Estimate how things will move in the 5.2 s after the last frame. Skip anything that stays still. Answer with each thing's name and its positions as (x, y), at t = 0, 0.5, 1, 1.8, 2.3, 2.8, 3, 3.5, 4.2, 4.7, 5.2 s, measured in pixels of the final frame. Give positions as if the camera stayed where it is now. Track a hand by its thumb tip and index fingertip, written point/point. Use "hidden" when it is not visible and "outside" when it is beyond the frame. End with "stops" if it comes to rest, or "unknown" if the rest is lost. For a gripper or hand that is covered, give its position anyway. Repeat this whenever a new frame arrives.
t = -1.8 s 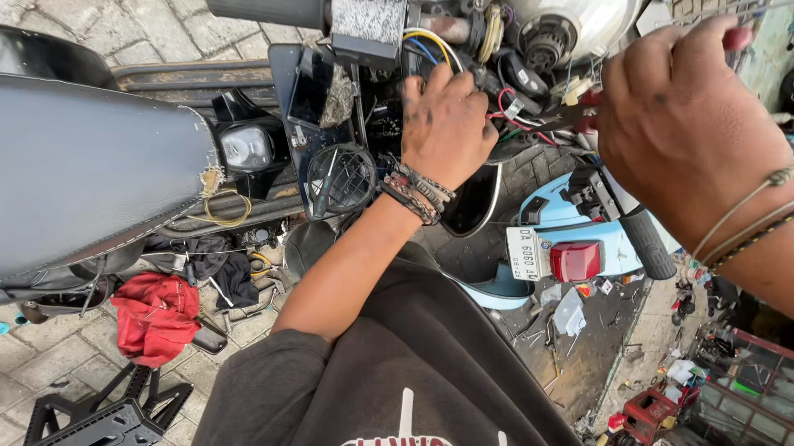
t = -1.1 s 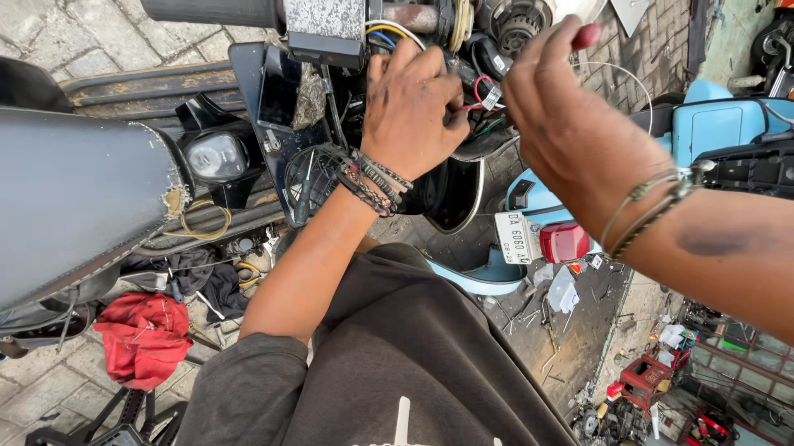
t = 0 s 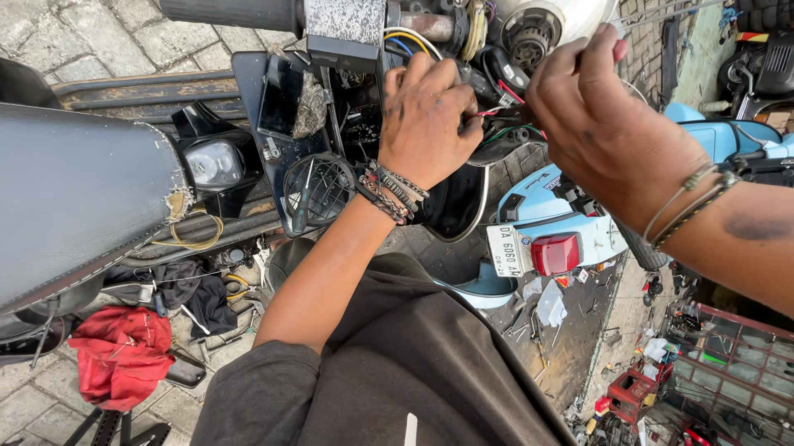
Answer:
red-handled long-nose pliers: (533, 113) (534, 123) (529, 127) (520, 136) (550, 99) (523, 110) (505, 117) (511, 128) (561, 61) (522, 109) (565, 82)
left hand: (477, 117)/(464, 118) (487, 133)/(470, 105) (475, 101)/(481, 110) (479, 96)/(479, 111) (480, 89)/(486, 104) (481, 97)/(481, 113) (476, 92)/(476, 117) (471, 91)/(483, 104) (478, 88)/(480, 116) (476, 84)/(483, 104) (482, 88)/(487, 106)
right hand: (550, 116)/(569, 51) (567, 123)/(569, 66) (555, 135)/(558, 74) (537, 139)/(557, 78) (516, 133)/(552, 99) (561, 103)/(578, 114) (540, 107)/(554, 94) (548, 105)/(587, 114) (532, 115)/(568, 72) (542, 111)/(559, 82) (523, 132)/(541, 81)

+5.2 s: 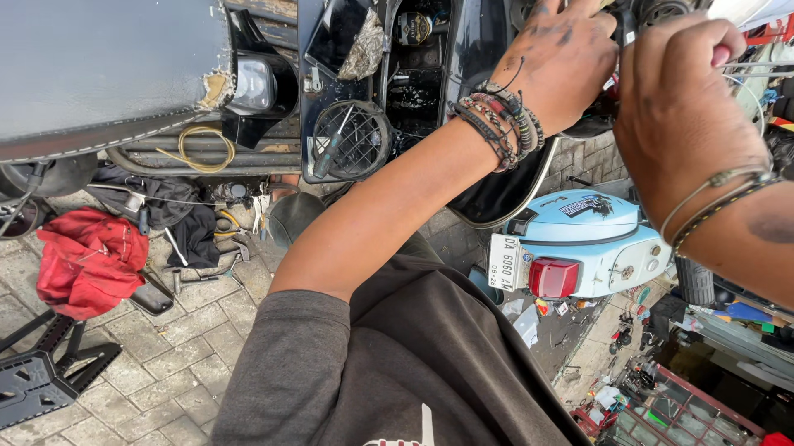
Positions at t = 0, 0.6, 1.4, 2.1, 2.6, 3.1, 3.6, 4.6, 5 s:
red-handled long-nose pliers: (717, 56) (648, 90) (645, 88) (660, 97) (628, 94) (676, 86) (670, 66) (690, 76) (692, 63)
left hand: (596, 53)/(591, 77) (597, 55)/(591, 71) (598, 54)/(594, 78) (585, 42)/(590, 71) (601, 55)/(597, 83) (601, 45)/(604, 71) (615, 35)/(613, 65) (616, 27)/(610, 61) (623, 33)/(610, 51)
right hand: (642, 106)/(684, 52) (686, 76)/(735, 83) (678, 78)/(694, 67) (694, 80)/(726, 112) (647, 84)/(693, 58) (726, 90)/(736, 94) (702, 24)/(724, 47) (757, 78)/(766, 94) (771, 55)/(779, 67)

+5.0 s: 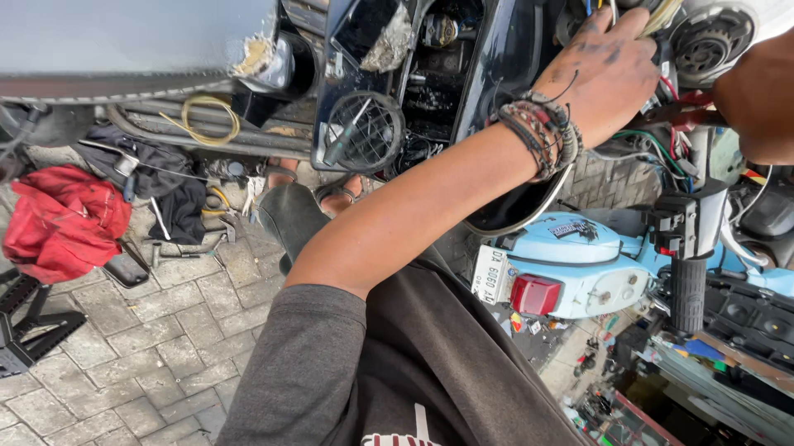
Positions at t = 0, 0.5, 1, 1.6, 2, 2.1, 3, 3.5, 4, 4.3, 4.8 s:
red-handled long-nose pliers: (692, 109) (701, 169) (748, 209) (586, 223) (616, 270) (610, 270) (622, 248) (621, 180) (629, 153) (634, 146) (629, 142)
left hand: (638, 72)/(624, 87) (625, 108)/(621, 95) (628, 122)/(643, 88) (599, 224)/(577, 225) (606, 190)/(605, 142) (600, 185)/(591, 139) (664, 218)/(617, 195) (638, 205)/(597, 214) (631, 158)/(600, 168) (635, 148)/(619, 155) (634, 145)/(606, 170)
right hand: (763, 112)/(769, 123) (741, 213)/(764, 222) (731, 247)/(712, 247) (568, 262)/(541, 240) (607, 306)/(571, 289) (600, 306)/(566, 290) (629, 302)/(585, 264) (598, 214)/(566, 221) (637, 256)/(586, 227) (631, 269)/(583, 242) (627, 271)/(583, 242)

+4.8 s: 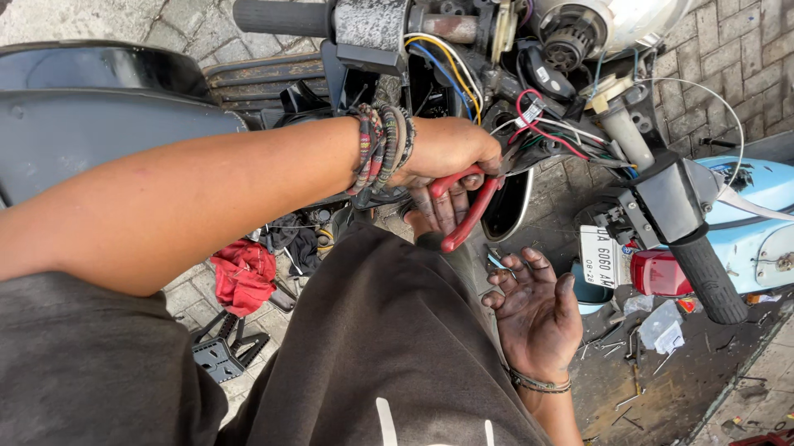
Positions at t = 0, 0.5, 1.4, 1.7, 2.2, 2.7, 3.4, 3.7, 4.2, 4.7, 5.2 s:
red-handled long-nose pliers: (489, 176) (478, 167) (490, 181) (502, 184) (506, 186) (492, 181) (481, 209) (467, 208) (492, 250) (490, 204) (476, 196)
thin steel control cable: (722, 99) (722, 99) (722, 99) (722, 99) (722, 99) (722, 99) (722, 99) (722, 99) (722, 99) (687, 88) (655, 79)
left hand: (494, 177)/(475, 206) (485, 161)/(461, 184) (510, 179)/(502, 215) (519, 181)/(514, 225) (513, 187)/(516, 225) (504, 181)/(489, 198) (484, 216)/(480, 237) (460, 245)/(482, 221) (484, 275)/(480, 259) (500, 219)/(495, 218) (494, 195)/(479, 212)
right hand: (569, 279)/(525, 256) (569, 276)/(527, 252) (561, 267)/(521, 243) (547, 265)/(506, 238) (553, 270)/(519, 249) (549, 259)/(516, 241) (557, 263)/(528, 244) (536, 278)/(508, 259) (565, 310)/(570, 283) (714, 120)/(753, 48) (676, 98)/(680, 82)

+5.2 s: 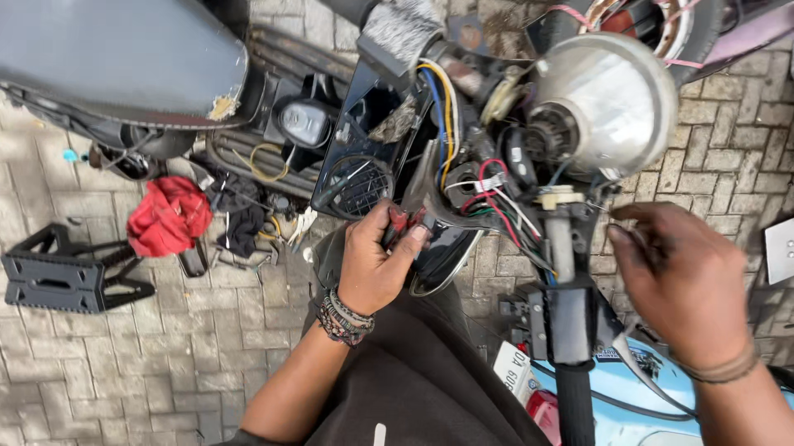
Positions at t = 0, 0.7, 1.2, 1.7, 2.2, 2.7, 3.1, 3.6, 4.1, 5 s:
red-handled long-nose pliers: (404, 221) (415, 210) (412, 205) (421, 196) (440, 171) (467, 134) (478, 139) (476, 141) (479, 142) (484, 139)
thin steel control cable: (603, 209) (607, 211) (614, 204) (600, 198) (626, 207) (617, 205) (606, 203) (602, 205) (618, 227) (684, 226)
left hand: (420, 228)/(400, 239) (427, 213)/(406, 211) (426, 207)/(403, 207) (428, 209)/(407, 200) (445, 190)/(420, 175) (467, 161)/(449, 144) (469, 172)/(462, 145) (471, 170)/(462, 147) (473, 168)/(465, 148) (475, 173)/(470, 140)
right hand: (611, 230)/(619, 218) (639, 222)/(639, 228) (647, 213)/(648, 219) (618, 206)/(622, 219) (607, 209)/(612, 206) (599, 201)/(606, 199) (594, 206)/(598, 209) (593, 207)/(598, 190) (624, 227)/(604, 213) (645, 207)/(642, 215)

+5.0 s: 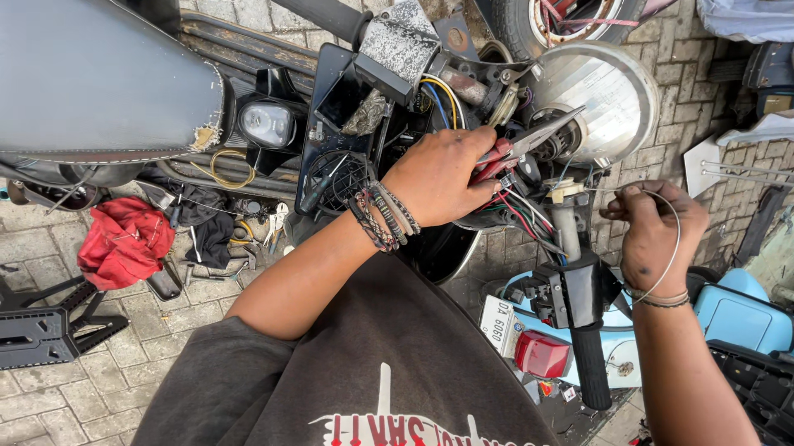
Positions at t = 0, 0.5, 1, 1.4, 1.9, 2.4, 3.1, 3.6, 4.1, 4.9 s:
thin steel control cable: (670, 207) (689, 202) (681, 214) (673, 228) (685, 211) (655, 224) (647, 225) (634, 221) (676, 212) (723, 200)
right hand: (633, 190)/(631, 197) (640, 183)/(638, 187) (641, 190)/(634, 195) (625, 197)/(617, 202) (628, 188)/(623, 191) (593, 193)/(594, 199) (600, 200)/(598, 198) (595, 197)/(597, 194) (650, 201)/(649, 203) (691, 193)/(688, 201)

